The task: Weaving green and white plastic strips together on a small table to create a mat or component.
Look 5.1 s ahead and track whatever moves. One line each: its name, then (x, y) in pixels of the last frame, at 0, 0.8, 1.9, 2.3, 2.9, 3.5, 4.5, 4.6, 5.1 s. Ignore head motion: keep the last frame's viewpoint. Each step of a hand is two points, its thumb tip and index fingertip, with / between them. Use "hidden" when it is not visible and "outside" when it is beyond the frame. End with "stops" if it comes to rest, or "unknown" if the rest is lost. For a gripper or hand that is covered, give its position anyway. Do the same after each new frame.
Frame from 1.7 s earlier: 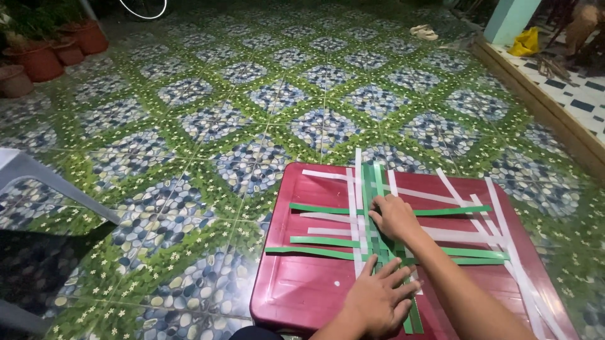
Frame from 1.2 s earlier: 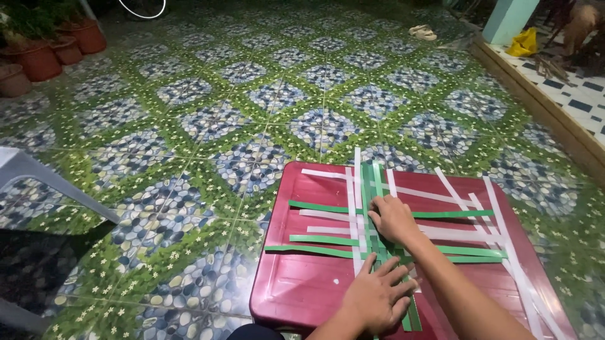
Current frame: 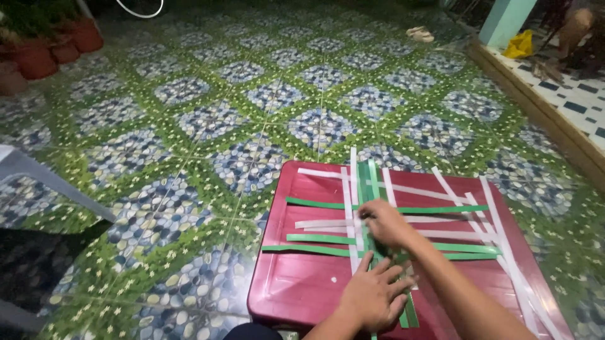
white plastic strip: (384, 185) (384, 185) (384, 185) (384, 185) (381, 186) (382, 188) (384, 200) stops
right hand: (372, 220)/(357, 217) (387, 223)/(386, 219) (372, 217)/(364, 207) (374, 216)/(365, 210) (354, 190)/(354, 175) (361, 198)/(357, 191) (361, 200)/(360, 198) stops

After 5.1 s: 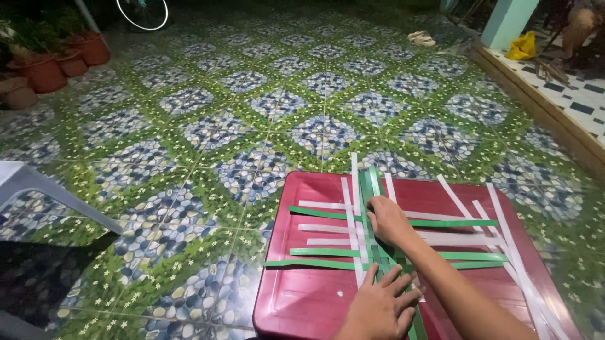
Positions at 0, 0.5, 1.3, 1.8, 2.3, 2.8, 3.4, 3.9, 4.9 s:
right hand: (368, 212)/(369, 206) (365, 214)/(362, 206) (355, 224)/(343, 216) (375, 222)/(369, 215) (375, 223)/(369, 220) (377, 225)/(372, 222) (364, 224)/(368, 221) (364, 226)/(360, 202) (363, 225)/(359, 203)

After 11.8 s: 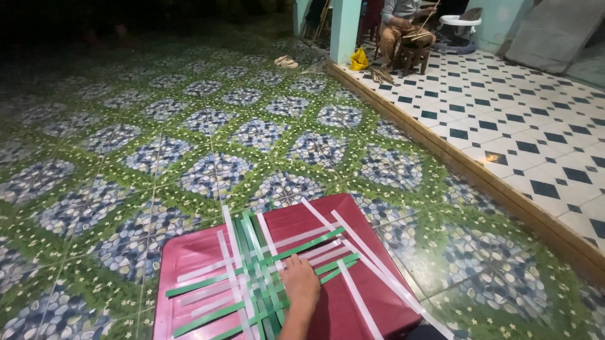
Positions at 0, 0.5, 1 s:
white plastic strip: (371, 322) (356, 322) (335, 321)
left hand: (304, 273)/(305, 267) (306, 276)/(308, 276) (278, 280)/(281, 269)

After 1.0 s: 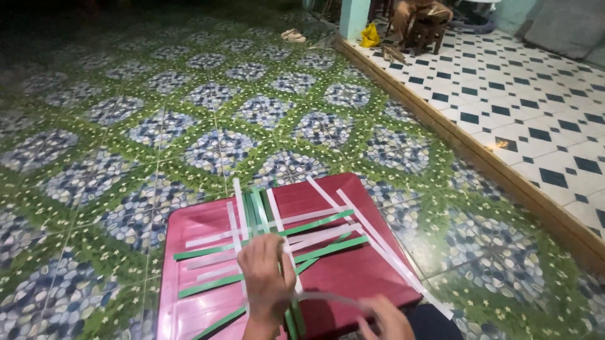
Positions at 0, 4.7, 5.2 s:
white plastic strip: (336, 298) (340, 323) (338, 319)
left hand: (280, 256)/(284, 246) (342, 304)/(326, 276) (340, 305)/(324, 277)

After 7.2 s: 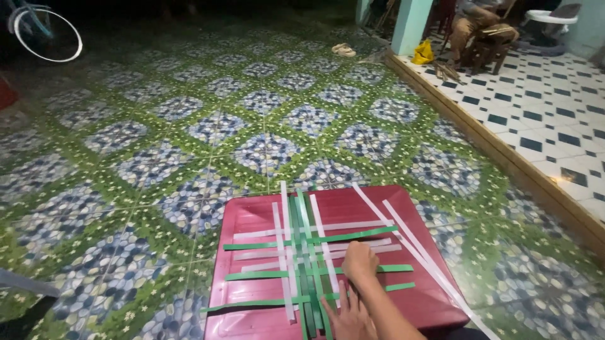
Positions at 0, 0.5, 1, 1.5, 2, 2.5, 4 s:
white plastic strip: (364, 304) (363, 303) (363, 302) (362, 300) (361, 295) (359, 291) (384, 294)
right hand: (352, 261)/(352, 260) (351, 266)/(351, 267) (342, 267)/(342, 262) (340, 263)/(341, 260) (343, 259)/(343, 251) (341, 260)/(349, 250) (370, 263)/(376, 258)

